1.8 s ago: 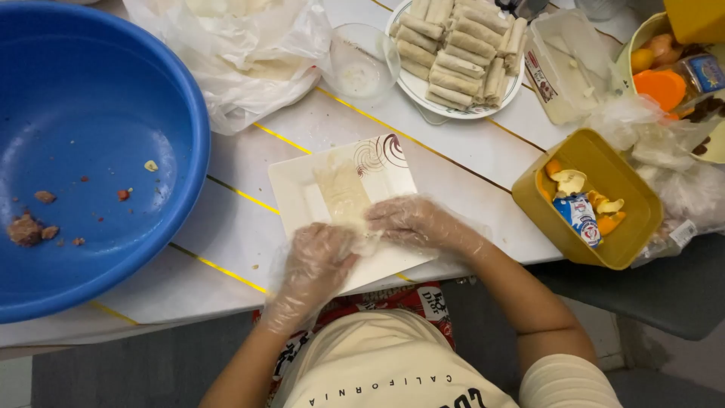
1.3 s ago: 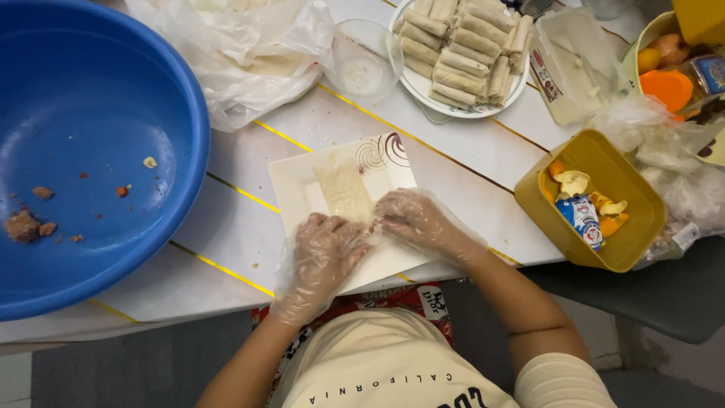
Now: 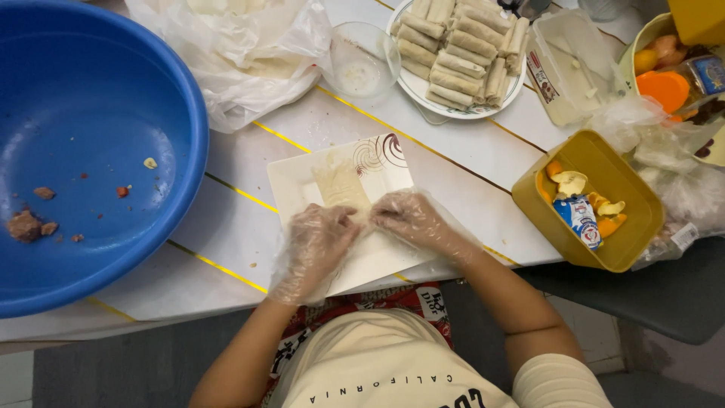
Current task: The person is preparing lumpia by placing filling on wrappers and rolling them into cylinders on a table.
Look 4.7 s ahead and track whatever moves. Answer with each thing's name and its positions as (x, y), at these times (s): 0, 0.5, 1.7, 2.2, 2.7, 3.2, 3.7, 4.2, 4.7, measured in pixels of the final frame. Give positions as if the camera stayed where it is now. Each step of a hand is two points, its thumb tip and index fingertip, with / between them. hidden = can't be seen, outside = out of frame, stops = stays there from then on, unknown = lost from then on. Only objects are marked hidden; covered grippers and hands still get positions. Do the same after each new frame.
left hand: (362, 225)/(358, 215) (351, 227)/(350, 222) (342, 246)/(345, 239) (351, 240)/(347, 238) (351, 231)/(346, 233) (348, 231)/(347, 230) (339, 228)/(344, 226) (341, 224)/(345, 219) (335, 225)/(338, 220)
right hand: (373, 222)/(373, 216) (366, 220)/(367, 216) (370, 222)/(373, 216) (374, 235)/(366, 221) (360, 225)/(359, 221) (360, 226)/(359, 220) (360, 223)/(356, 215) (353, 219)/(351, 214) (354, 216)/(352, 209)

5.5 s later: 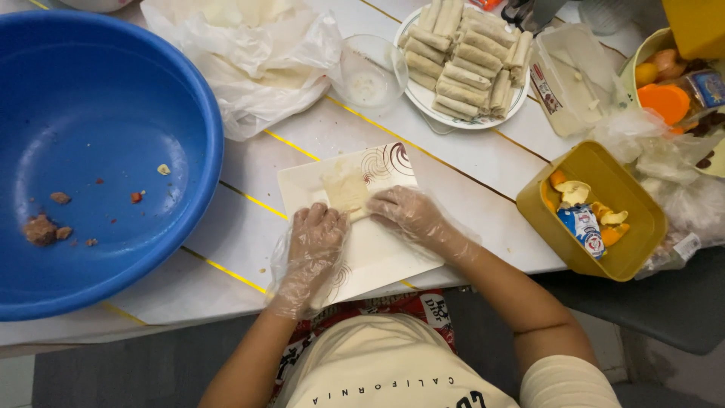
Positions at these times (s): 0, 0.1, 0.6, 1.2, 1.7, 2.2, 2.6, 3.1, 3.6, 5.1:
left hand: (344, 225)/(345, 223) (344, 224)/(345, 224) (346, 224)/(341, 224) (343, 211)/(344, 209) (343, 209)/(345, 212) (347, 211)/(346, 211) (349, 215)/(350, 212) (368, 208)/(368, 204) (371, 209)/(369, 201) (339, 208)/(337, 207)
right hand: (372, 216)/(371, 203) (368, 207)/(370, 201) (354, 211)/(357, 202) (361, 215)/(359, 206) (379, 204)/(384, 195) (375, 204)/(378, 199) (372, 211)/(375, 204) (376, 203)/(377, 201) (375, 207)/(378, 206) (366, 207)/(365, 200)

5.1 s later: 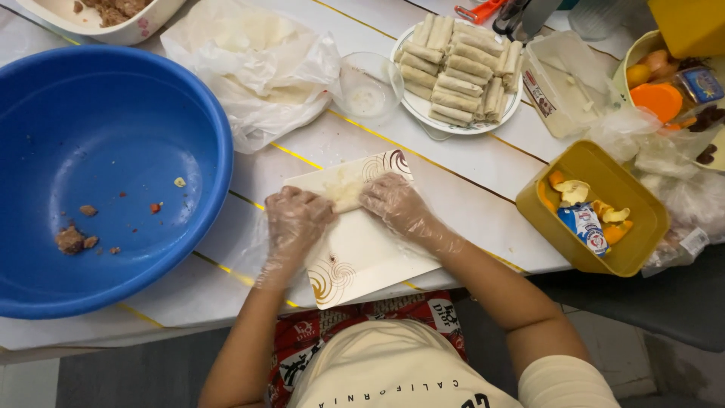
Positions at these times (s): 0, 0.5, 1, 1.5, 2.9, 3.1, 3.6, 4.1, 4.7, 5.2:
lumpia wrapper rolled around filling: (346, 198) (358, 215) (356, 211) (358, 208) (355, 196) (355, 194) (385, 137) (374, 109) (382, 102) (378, 100)
left hand: (336, 208)/(334, 207) (349, 230)/(343, 232) (345, 227)/(345, 225) (355, 222)/(352, 215) (347, 213)/(355, 198) (345, 200)/(348, 190) (385, 154)/(394, 118) (367, 127)/(369, 82) (375, 123)/(372, 93) (343, 110)/(350, 92)
right hand: (362, 207)/(361, 201) (376, 224)/(377, 218) (368, 227)/(369, 223) (367, 215)/(371, 208) (360, 211)/(348, 191) (362, 207)/(353, 179) (396, 154)/(402, 116) (391, 121)/(388, 94) (393, 121)/(396, 75) (406, 106)/(404, 82)

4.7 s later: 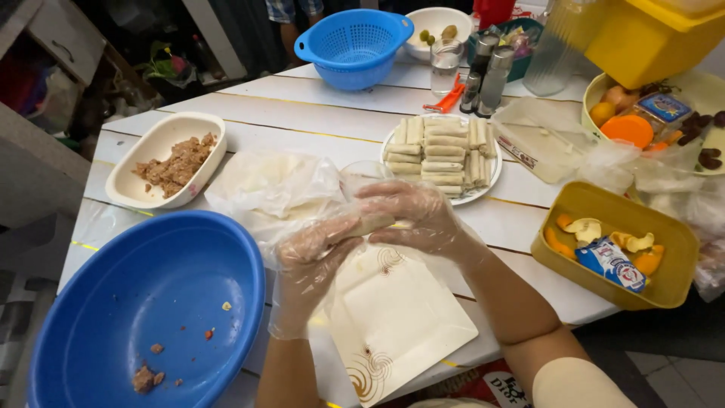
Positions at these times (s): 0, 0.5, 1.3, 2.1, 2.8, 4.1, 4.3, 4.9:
lumpia wrapper rolled around filling: (362, 227) (362, 222) (358, 241) (354, 218) (359, 226) (343, 230) (341, 227) (350, 230)
left hand: (362, 241)/(355, 221) (338, 235)/(341, 219) (351, 259)/(348, 243) (355, 244)/(346, 214) (338, 242)/(327, 215) (339, 246)/(335, 227) (339, 243)/(331, 223) (320, 226)/(336, 219)
right hand: (374, 238)/(366, 208) (382, 223)/(376, 208) (372, 239)/(363, 225) (374, 217)/(368, 206) (368, 238)/(364, 217) (363, 237)/(357, 219) (358, 237)/(355, 221) (362, 241)/(360, 226)

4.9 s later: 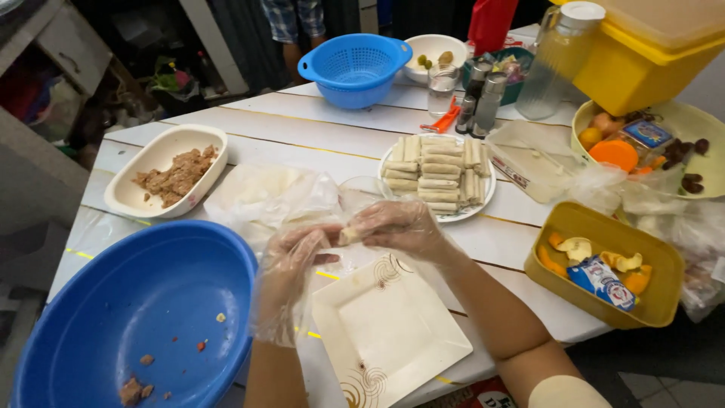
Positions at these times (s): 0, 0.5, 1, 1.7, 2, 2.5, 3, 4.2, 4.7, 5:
lumpia wrapper rolled around filling: (350, 235) (352, 245) (356, 246) (360, 245) (360, 228) (363, 229) (359, 225) (419, 128) (392, 139) (394, 137)
left hand: (321, 230)/(336, 225) (344, 243)/(350, 236) (357, 251)/(354, 236) (356, 248)/(353, 236) (370, 253)/(359, 220) (369, 248)/(362, 230) (353, 240)/(347, 222) (245, 247)/(240, 229) (218, 248)/(210, 231) (223, 246)/(216, 231)
right hand: (361, 245)/(359, 231) (370, 249)/(363, 239) (372, 249)/(363, 242) (376, 247)/(366, 238) (369, 235)/(362, 222) (374, 233)/(369, 215) (371, 237)/(367, 217) (427, 124)/(429, 117) (400, 131)/(394, 130) (401, 127)/(395, 126)

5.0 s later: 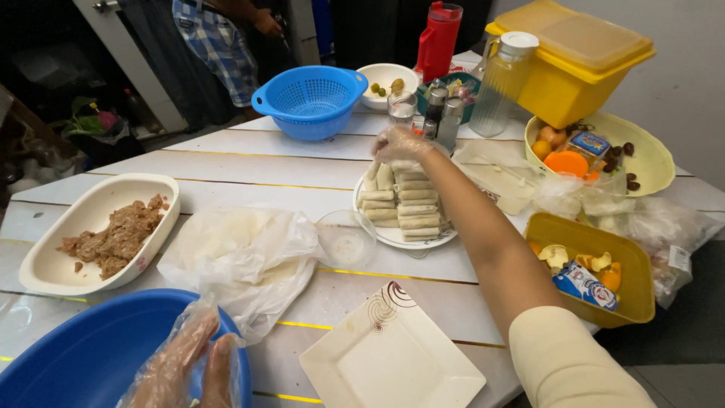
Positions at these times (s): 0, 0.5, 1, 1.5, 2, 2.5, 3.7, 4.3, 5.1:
lumpia wrapper rolled around filling: (373, 169) (370, 183) stops
left hand: (222, 334)/(208, 315) (233, 321)/(224, 305) (237, 325)/(228, 305) (234, 324)/(227, 306) (232, 324)/(226, 309) (233, 324)/(226, 309) (246, 321)/(238, 308) (236, 322)/(229, 309) (125, 390)/(115, 380)
right hand: (380, 158)/(372, 157) (375, 190)/(375, 196) (376, 199)/(388, 202) (375, 202)/(380, 198) (362, 197)/(369, 192) (382, 207)/(382, 208) (363, 206)/(368, 195) (382, 180)/(370, 181) (242, 247)/(230, 240)

